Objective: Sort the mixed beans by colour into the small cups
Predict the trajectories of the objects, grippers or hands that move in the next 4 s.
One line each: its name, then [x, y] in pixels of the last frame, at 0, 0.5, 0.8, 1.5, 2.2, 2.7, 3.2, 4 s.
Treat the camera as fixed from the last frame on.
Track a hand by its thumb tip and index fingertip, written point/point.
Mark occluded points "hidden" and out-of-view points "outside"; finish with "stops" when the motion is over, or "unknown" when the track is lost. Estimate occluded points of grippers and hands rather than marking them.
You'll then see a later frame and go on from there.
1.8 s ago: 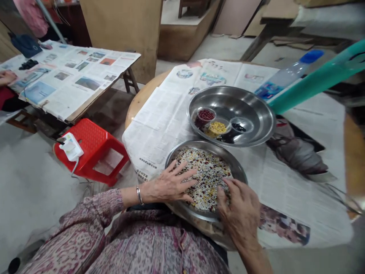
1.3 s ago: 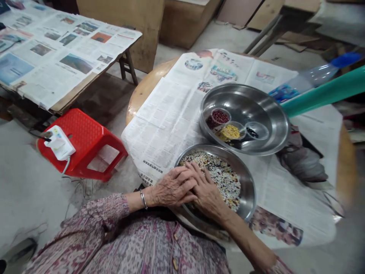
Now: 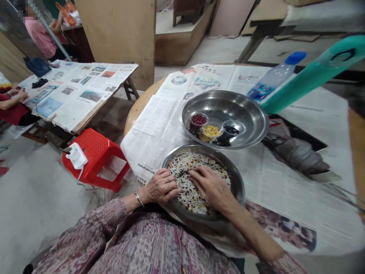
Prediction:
left hand: [180, 192]/[173, 190] [180, 192]/[173, 190] [180, 192]/[174, 190] [180, 194]/[177, 184] [180, 194]/[177, 188] [181, 193]/[175, 190] [184, 196]/[174, 192] [184, 201]/[179, 186]
right hand: [191, 180]/[187, 176] [185, 192]/[182, 186] [196, 187]/[192, 184] [191, 194]/[186, 190] [189, 190]/[182, 191] [201, 135]/[199, 134] [195, 122]/[193, 124] [184, 197]/[183, 200]

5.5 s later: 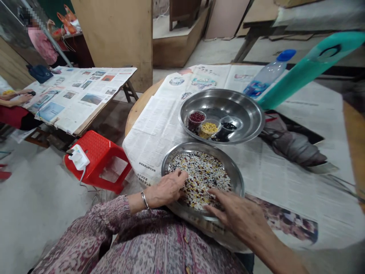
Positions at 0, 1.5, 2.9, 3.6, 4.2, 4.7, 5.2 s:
left hand: [182, 191]/[187, 182] [189, 200]/[195, 199] [191, 186]/[191, 177] [186, 169]/[195, 171] [196, 183]/[197, 182] [181, 184]/[183, 183] [182, 186]/[179, 186]
right hand: [203, 199]/[204, 191] [220, 182]/[215, 174] [224, 182]/[219, 172] [226, 182]/[224, 171] [219, 182]/[219, 172] [215, 186]/[215, 174] [191, 188]/[183, 179]

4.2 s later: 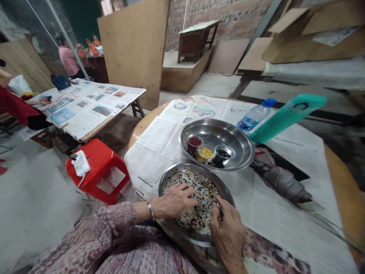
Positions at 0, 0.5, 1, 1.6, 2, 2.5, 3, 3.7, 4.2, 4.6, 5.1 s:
left hand: [191, 204]/[192, 203] [177, 203]/[179, 202] [177, 205]/[175, 205] [176, 201]/[175, 203] [176, 200]/[177, 201] [174, 199]/[178, 198] stops
right hand: [213, 206]/[213, 196] [209, 209]/[210, 197] [186, 208]/[179, 198] [185, 211]/[182, 203] [204, 198]/[203, 193] [198, 184]/[200, 180] [180, 214]/[172, 207] [182, 199]/[180, 198] [189, 204]/[186, 201] [177, 211]/[170, 208] [197, 219]/[197, 207]

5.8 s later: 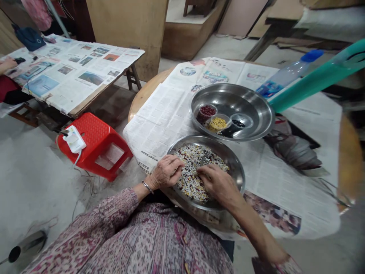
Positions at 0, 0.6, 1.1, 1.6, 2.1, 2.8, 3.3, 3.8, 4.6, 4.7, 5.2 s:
right hand: [199, 174]/[195, 173] [210, 173]/[214, 167] [185, 169]/[179, 165] [205, 172]/[202, 170] [206, 169]/[202, 169] [207, 175]/[207, 165] [180, 176]/[175, 175] [188, 159]/[186, 151] [212, 165]/[209, 160] [211, 163]/[209, 157] [201, 167]/[198, 167]

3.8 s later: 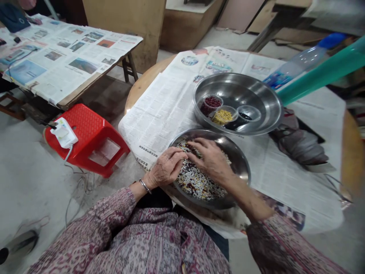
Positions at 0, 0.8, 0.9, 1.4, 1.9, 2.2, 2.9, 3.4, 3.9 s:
mixed beans: [201, 170] [201, 169] [199, 168] [199, 167] [197, 167] [204, 163] [202, 166] [198, 168] [202, 168]
right hand: [190, 154]/[187, 146] [215, 160]/[212, 155] [214, 158]/[211, 152] [204, 163]/[200, 162] [210, 154]/[211, 148] [183, 164]/[179, 158] [200, 181]/[196, 173] [210, 159]/[204, 155] [220, 145]/[216, 144]

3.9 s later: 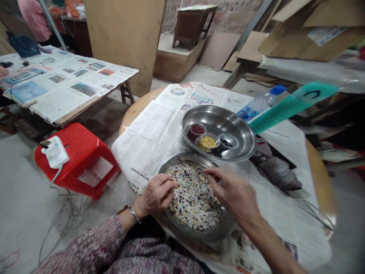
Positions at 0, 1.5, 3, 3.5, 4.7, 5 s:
right hand: [207, 172]/[203, 170] [188, 193]/[186, 197] [187, 181]/[187, 171] [186, 209]/[178, 211] [194, 190]/[191, 189] [189, 210]/[183, 201]

